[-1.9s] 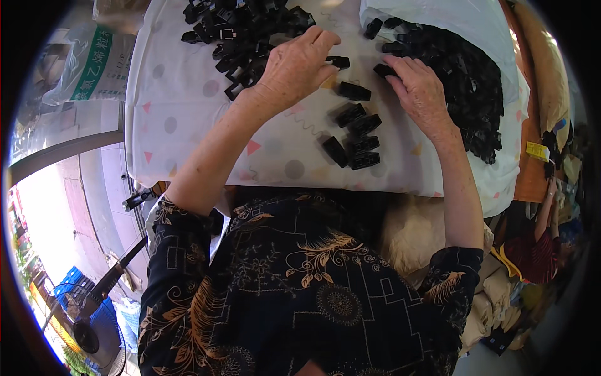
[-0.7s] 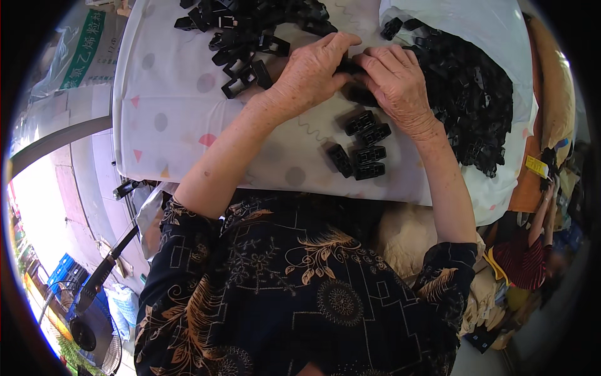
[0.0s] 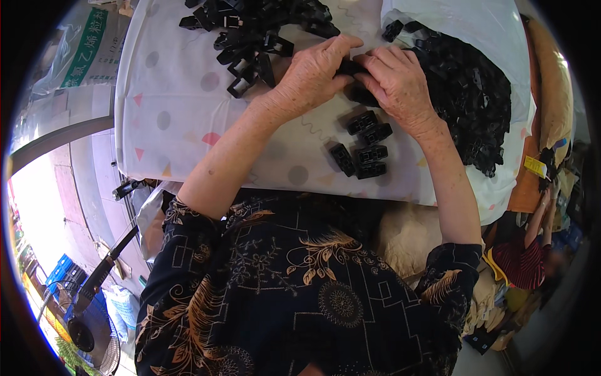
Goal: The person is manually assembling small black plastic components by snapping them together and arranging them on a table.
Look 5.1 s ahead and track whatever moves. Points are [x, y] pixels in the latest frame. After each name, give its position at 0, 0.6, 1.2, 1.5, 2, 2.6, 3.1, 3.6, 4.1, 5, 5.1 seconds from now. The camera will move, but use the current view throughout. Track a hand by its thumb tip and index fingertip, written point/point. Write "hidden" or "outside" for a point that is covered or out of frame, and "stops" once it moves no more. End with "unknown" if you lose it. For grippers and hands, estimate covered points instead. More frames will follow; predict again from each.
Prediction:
black plastic clip housing: [348, 67] [363, 83] [363, 83] [363, 83] [363, 83] [363, 83] [363, 83] [363, 83] [363, 83] [363, 83] hidden
black plastic clip housing: hidden [334, 31] [364, 50] [360, 40] [369, 32] [353, 31] [355, 39] [369, 69] stops
black plastic clip housing: hidden hidden hidden hidden hidden [317, 6] [321, 7] [331, 20] [340, 34] [364, 37] [378, 49]
black plastic clip insert: hidden hidden hidden hidden hidden hidden hidden [396, 36] [358, 31] hidden hidden
left hand: [349, 80]/[359, 44] [322, 41]/[329, 26] [353, 47]/[353, 35] [351, 32]/[347, 26] [358, 9]/[347, 13] [314, 9]/[317, 2] [310, 10]/[308, 1] [321, 33]/[336, 27] [329, 45]/[333, 24] [350, 63]/[349, 37] [358, 121]/[358, 88]
right hand: [364, 80]/[361, 61] [398, 69]/[396, 49] [386, 61]/[383, 44] [382, 58]/[382, 44] [388, 58]/[385, 47] [372, 36]/[361, 24] [374, 53]/[362, 38] [412, 44]/[397, 28] [371, 39]/[364, 23] [376, 43]/[364, 26] [385, 56]/[374, 32]

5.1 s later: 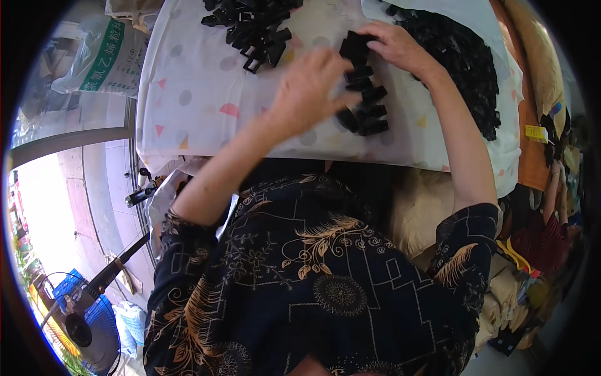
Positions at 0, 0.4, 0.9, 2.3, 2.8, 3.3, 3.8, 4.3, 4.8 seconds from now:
bunch of assembled black plastic clips: [364, 102] [363, 102] [348, 80] hidden hidden hidden hidden hidden hidden
black plastic clip housing: [362, 38] [361, 43] [341, 40] hidden hidden hidden hidden hidden hidden
black plastic clip housing: hidden hidden hidden hidden hidden hidden [285, 42] [340, 82] [329, 92]
black plastic clip insert: hidden hidden hidden hidden hidden hidden hidden [416, 67] [373, 83]
left hand: [352, 95]/[346, 64] [363, 84]/[356, 49] [353, 46]/[351, 32] [177, 205]/[178, 199] [189, 187]/[189, 187] [202, 130]/[204, 117] [287, 57]/[279, 45] [331, 83]/[338, 71] [313, 93]/[331, 76]
right hand: [369, 44]/[356, 24] [363, 112]/[378, 60] [336, 92]/[350, 66] [202, 178]/[192, 163] [334, 83]/[322, 70] [268, 140]/[260, 130] [423, 67]/[434, 63] [415, 72]/[419, 59] [377, 93]/[378, 78]

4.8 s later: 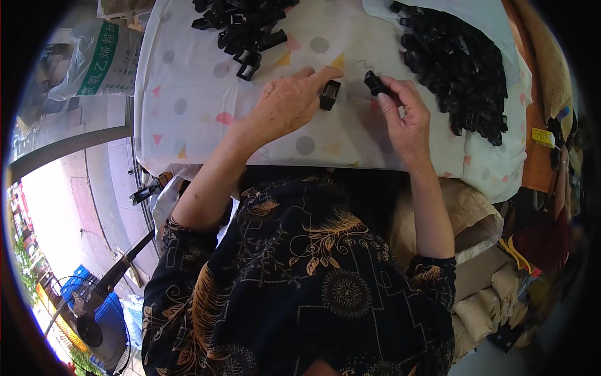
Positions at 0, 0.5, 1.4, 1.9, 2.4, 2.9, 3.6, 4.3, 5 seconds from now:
black plastic clip housing: [330, 94] [332, 98] [327, 100] [350, 117] stops
black plastic clip insert: [377, 85] [346, 103] hidden hidden hidden hidden hidden hidden hidden
black plastic clip housing: [272, 40] [272, 40] [272, 40] [278, 37] [345, 59] [334, 62] [345, 100] stops
black plastic clip insert: hidden hidden hidden [410, 59] [398, 66] [345, 64] hidden hidden hidden
black plastic clip housing: hidden hidden hidden hidden [248, 67] [248, 67] [248, 67] [342, 69] [349, 71]
left hand: [314, 94]/[332, 77] [323, 105]/[331, 88] [326, 111]/[326, 94] [273, 41]/[268, 31] [338, 58]/[337, 48] [334, 75]/[332, 56] [320, 104]/[319, 84] [328, 74]/[330, 57] [338, 77]/[337, 60]
right hand: [381, 95]/[381, 79] [355, 109]/[350, 93] [355, 120]/[344, 102] [417, 70]/[421, 58] [402, 76]/[403, 62] [356, 69]/[345, 55] [400, 89]/[401, 70] [438, 79]/[434, 64] [439, 74]/[430, 69]

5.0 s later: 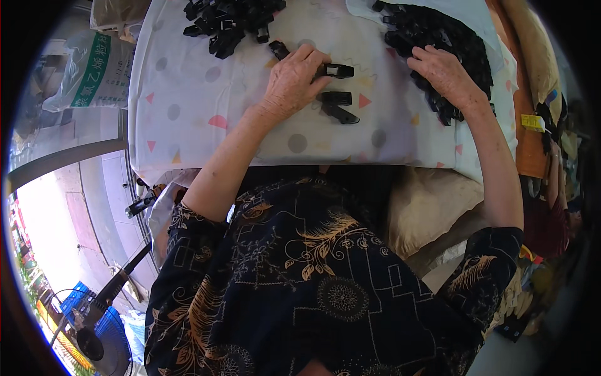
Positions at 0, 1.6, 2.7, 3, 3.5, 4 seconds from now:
black plastic clip housing: [279, 50] [279, 52] [351, 39] [340, 48] [340, 51] [336, 51]
left hand: [327, 79]/[326, 62] [275, 64]/[287, 49] [355, 46]/[353, 32] [342, 62]/[337, 39] [335, 65]/[333, 46] [334, 65]/[331, 43]
right hand: [427, 70]/[418, 66] [420, 84]/[409, 64] [393, 75]/[388, 54] [395, 78]/[379, 57] [391, 80]/[389, 52] [401, 74]/[379, 60]

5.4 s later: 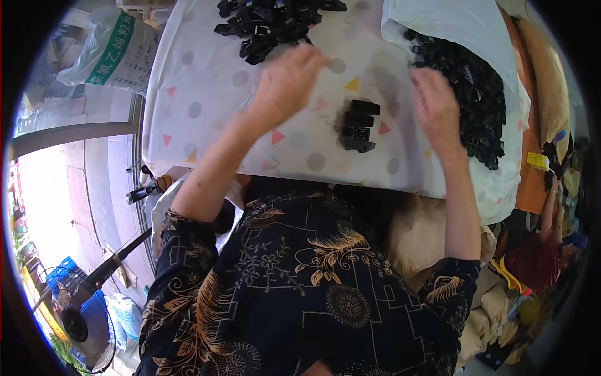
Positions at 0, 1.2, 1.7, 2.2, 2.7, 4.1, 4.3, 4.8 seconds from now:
black plastic clip housing: hidden [361, 76] [353, 74] [352, 74] [353, 79] [359, 94] stops
black plastic clip insert: hidden [398, 99] [375, 77] [366, 79] hidden hidden hidden hidden
black plastic clip insert: hidden hidden hidden hidden hidden [417, 90] [409, 84] [379, 78]
left hand: [316, 84]/[327, 67] [351, 89]/[354, 69] [349, 89]/[352, 71] [351, 88]/[353, 71] [347, 88]/[346, 71] [352, 64]/[367, 55] [355, 72]/[381, 75] [360, 81]/[367, 66]
right hand: [415, 95]/[410, 75] [414, 110]/[397, 96] [373, 88]/[371, 69] [375, 86]/[367, 73] [381, 95]/[367, 75] [419, 97]/[421, 84] [410, 92]/[412, 80] [384, 85]/[381, 70]

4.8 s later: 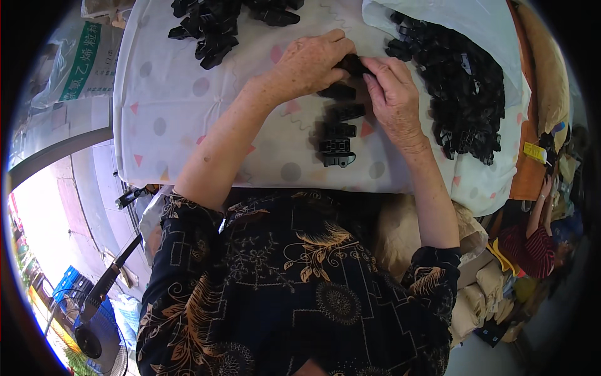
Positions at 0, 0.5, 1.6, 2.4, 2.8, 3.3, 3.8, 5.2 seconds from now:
black plastic clip housing: [349, 64] [342, 62] [370, 81] [351, 70] [354, 82] [354, 82] [354, 82] hidden
black plastic clip insert: hidden hidden [397, 71] [361, 71] hidden hidden hidden hidden
black plastic clip housing: hidden hidden hidden hidden hidden [320, 31] [343, 49] [333, 56]
black plastic clip insert: hidden hidden hidden hidden hidden [390, 50] [390, 55] [344, 63]
left hand: [341, 70]/[348, 53] [340, 71]/[346, 52] [356, 79]/[361, 65] [344, 74]/[348, 57] [327, 70]/[325, 51] [308, 35]/[312, 30] [333, 58]/[334, 40] [332, 63]/[335, 49]
right hand: [368, 75]/[364, 59] [365, 80]/[356, 62] [397, 80]/[398, 69] [374, 86]/[365, 73] [388, 63]/[379, 50] [388, 50]/[385, 38] [393, 63]/[393, 48] [367, 72]/[348, 56]

